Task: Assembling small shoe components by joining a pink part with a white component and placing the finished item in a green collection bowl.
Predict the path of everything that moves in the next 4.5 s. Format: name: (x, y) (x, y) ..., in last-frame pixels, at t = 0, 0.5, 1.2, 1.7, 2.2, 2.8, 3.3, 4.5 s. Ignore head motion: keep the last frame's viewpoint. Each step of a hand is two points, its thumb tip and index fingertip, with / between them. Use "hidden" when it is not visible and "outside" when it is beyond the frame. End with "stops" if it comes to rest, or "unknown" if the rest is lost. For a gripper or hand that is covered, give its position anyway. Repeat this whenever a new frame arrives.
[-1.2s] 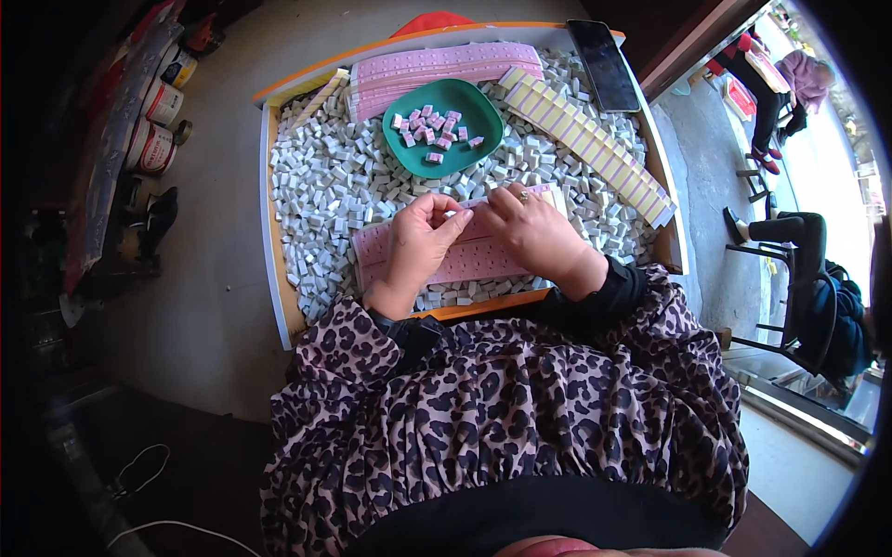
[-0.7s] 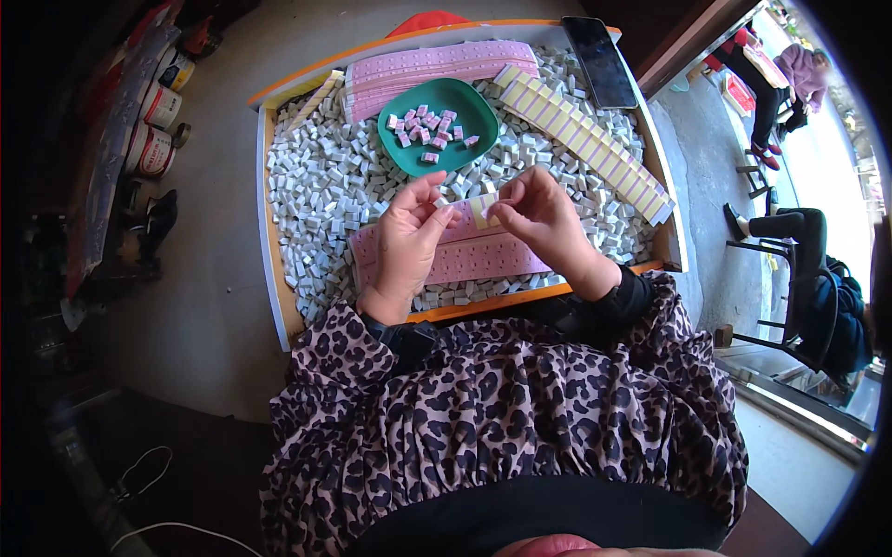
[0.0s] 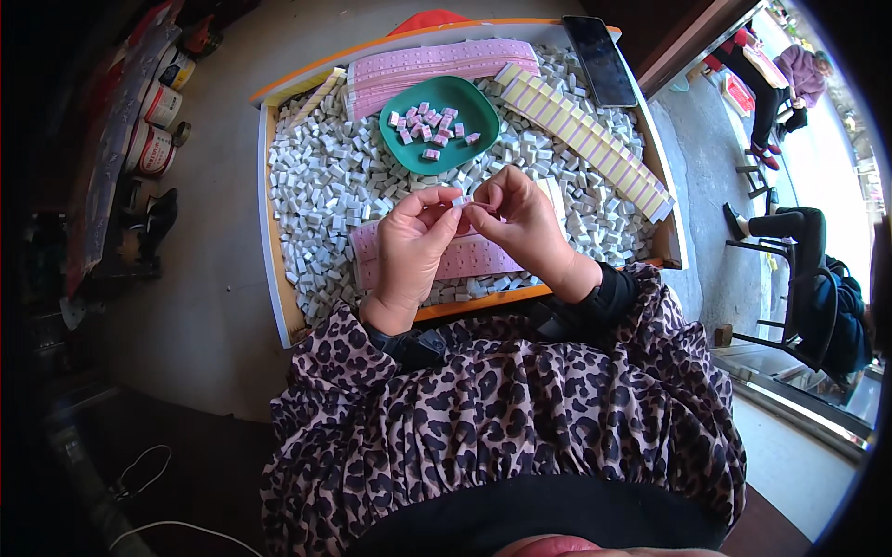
left hand: (453, 209)/(457, 190) (457, 216)/(462, 171) (413, 143)/(404, 119) (363, 177)/(356, 171) (460, 221)/(457, 210) (448, 210)/(449, 193) (449, 211)/(451, 195) unknown
right hand: (465, 213)/(492, 203) (462, 219)/(481, 202) (503, 196)/(503, 176) (500, 201)/(499, 187) (471, 213)/(467, 200) (479, 226)/(463, 201) (480, 227)/(467, 202) (481, 245)/(462, 209)

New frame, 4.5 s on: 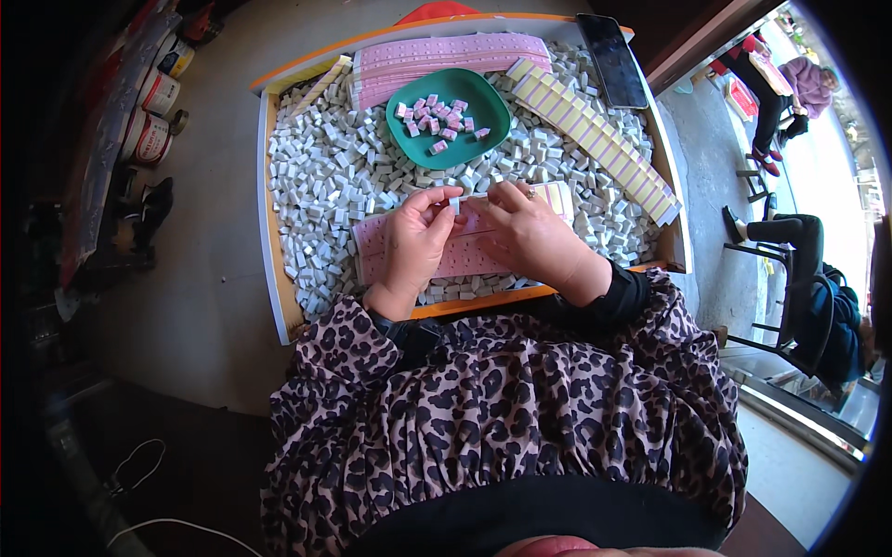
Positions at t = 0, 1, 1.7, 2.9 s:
right hand: (487, 242)/(469, 205) (477, 214)/(502, 205) (468, 214)/(486, 199) (654, 194)/(664, 173)

